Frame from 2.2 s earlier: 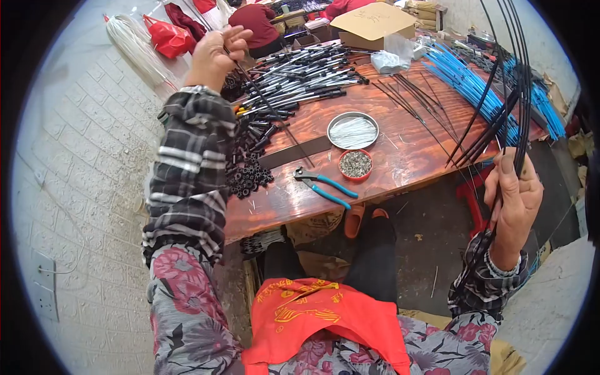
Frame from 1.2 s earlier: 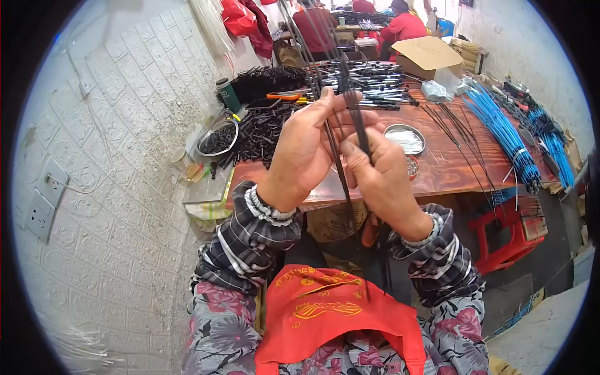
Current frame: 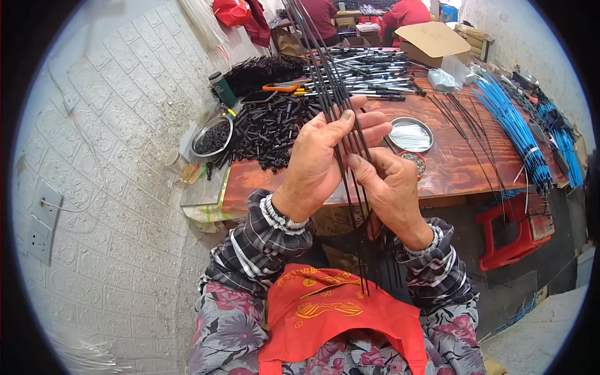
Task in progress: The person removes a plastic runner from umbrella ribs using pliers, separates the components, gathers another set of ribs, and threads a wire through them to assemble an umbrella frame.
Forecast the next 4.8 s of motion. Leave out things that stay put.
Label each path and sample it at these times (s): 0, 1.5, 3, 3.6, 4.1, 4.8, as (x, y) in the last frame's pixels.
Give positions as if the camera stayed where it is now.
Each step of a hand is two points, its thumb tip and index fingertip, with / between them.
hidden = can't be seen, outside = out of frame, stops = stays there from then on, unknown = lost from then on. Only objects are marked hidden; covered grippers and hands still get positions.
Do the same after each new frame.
bundle of black umbrella ribs: (343, 127) (163, 177) (244, 148) (336, 127) (212, 154) (202, 147)
single black umbrella rib: hidden (449, 114) (487, 120) (363, 154) hidden hidden
left hand: (344, 110)/(362, 100) (165, 187)/(174, 178) (231, 125)/(253, 103) (346, 109)/(364, 106) (205, 138)/(214, 113) (196, 140)/(201, 118)
right hand: (353, 159)/(359, 172) (346, 90)/(347, 91) (499, 168)/(497, 166) (399, 224)/(396, 217) (466, 134)/(470, 135) (428, 101)/(429, 102)

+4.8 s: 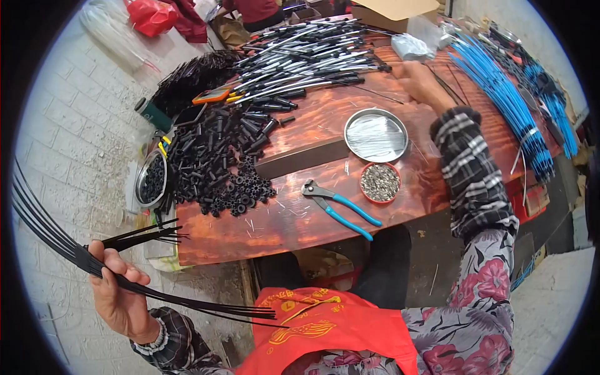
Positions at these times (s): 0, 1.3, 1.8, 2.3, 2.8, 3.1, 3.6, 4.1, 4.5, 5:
bundle of black umbrella ribs: (111, 275) (139, 264) (235, 232) (278, 201) (276, 207) (289, 219) (291, 217) (282, 267) (283, 262) (289, 255)
blue-handled pliers: (339, 208) (339, 208) (339, 208) (339, 208) (339, 208) (339, 208) (339, 208) (339, 208) (339, 208) (349, 195)
left hand: (102, 272)/(95, 237) (123, 258)/(128, 195) (158, 106)/(211, 70) (297, 232)/(311, 212) (257, 255)/(258, 229) (258, 237)/(260, 190) (267, 217)/(285, 199) (286, 233)/(301, 214) (269, 227)/(288, 216) (274, 221)/(298, 213)
right hand: (398, 81)/(399, 82) (272, 320)/(250, 293) (256, 272)/(252, 266) (306, 271)/(309, 268) (320, 253)/(320, 248) (324, 258)/(323, 249) (327, 263)/(328, 254) (280, 250)/(244, 226) (343, 215)/(341, 200) (351, 224)/(359, 222)

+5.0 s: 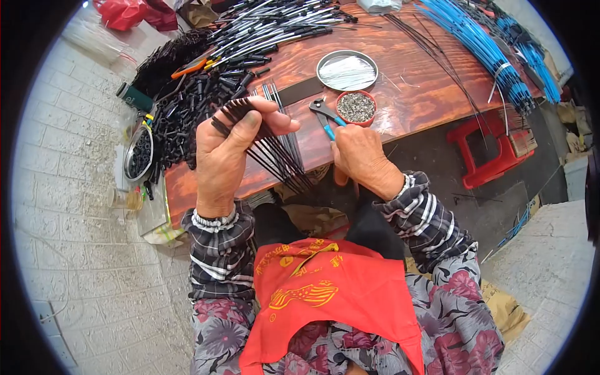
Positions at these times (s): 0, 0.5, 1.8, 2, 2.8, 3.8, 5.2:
bundle of black umbrella ribs: (270, 148) (262, 137) (256, 158) (258, 156) (259, 159) (270, 155) (252, 153)
thin silver wire: hidden hidden (248, 97) (251, 97) (250, 96) (259, 96) (229, 106)
left hand: (253, 112)/(274, 106) (247, 111)/(269, 102) (248, 111)/(268, 106) (248, 110)/(267, 105) (251, 111)/(271, 98) (274, 118)/(284, 103) (255, 108)/(269, 97)
right hand: (333, 147)/(341, 145) (356, 65)/(350, 66) (295, 100)/(257, 91) (297, 98)/(260, 89) (300, 93)/(259, 90) (296, 86)/(258, 86) (290, 169)/(291, 148)

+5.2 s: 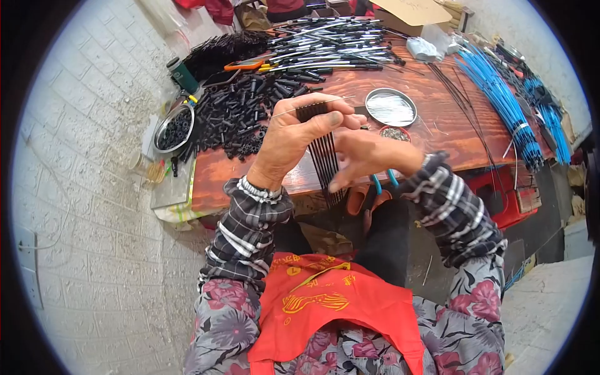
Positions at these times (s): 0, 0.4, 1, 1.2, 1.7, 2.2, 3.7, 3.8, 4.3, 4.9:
bundle of black umbrella ribs: (322, 150) (314, 153) (324, 208) (324, 204) (325, 188) (328, 190) hidden hidden (330, 188) (330, 189)
thin silver wire: (314, 105) (304, 129) (321, 297) (302, 295) (291, 179) (295, 262) hidden hidden (292, 268) (292, 268)
thin silver wire: hidden hidden hidden hidden hidden (358, 103) (329, 104) stops
left hand: (338, 114)/(348, 110) (310, 124)/(305, 102) (340, 146)/(343, 119) (336, 145)/(339, 119) (340, 146)/(340, 119) (349, 153)/(340, 121) unknown
right hand: (334, 178)/(337, 161) (313, 185)/(310, 171) (332, 224)/(331, 214) (362, 188)/(366, 180) (394, 107)/(394, 105) (374, 100)/(371, 100) (343, 104)/(331, 100) stops

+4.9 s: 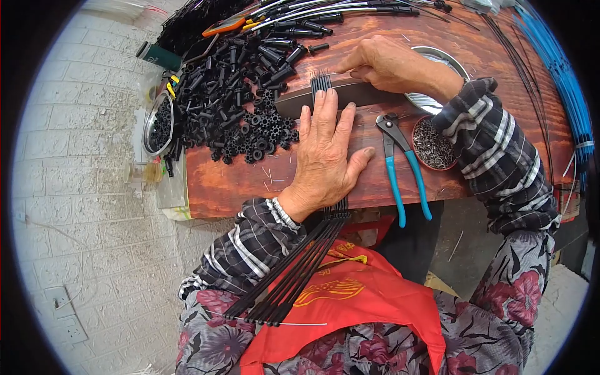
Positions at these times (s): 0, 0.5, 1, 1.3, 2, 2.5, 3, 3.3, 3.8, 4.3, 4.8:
thin silver wire: (278, 324) (279, 324) (293, 319) (289, 314) (296, 312) (300, 311) (302, 308) (304, 310) (306, 312) (303, 308) (299, 303)
right hand: (358, 72)/(338, 67) (361, 67)/(335, 64) (357, 69)/(330, 69) (355, 66)/(332, 65) (359, 66)/(331, 66) (355, 72)/(334, 69) (351, 69)/(329, 69) (349, 68)/(331, 68) (347, 72)/(333, 71) (345, 69)/(326, 66) (321, 67)/(315, 62)

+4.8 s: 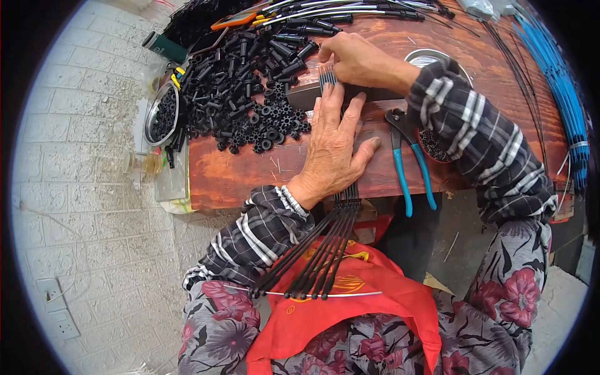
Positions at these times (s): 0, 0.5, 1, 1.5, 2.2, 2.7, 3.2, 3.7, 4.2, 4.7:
thin silver wire: (307, 294) (308, 290) (308, 285) (303, 296) (296, 312) (302, 309) (303, 307) stops
thin silver wire: hidden hidden (426, 63) (349, 66) (343, 67) (342, 67) (340, 66) (337, 66) stops
right hand: (333, 63)/(327, 58) (443, 76)/(442, 72) (436, 70)/(435, 65) (372, 66)/(356, 61) (364, 68)/(349, 62) (364, 67)/(348, 60) (362, 65)/(345, 60) (361, 62)/(345, 60) (355, 62)/(339, 59) (352, 61)/(335, 60)

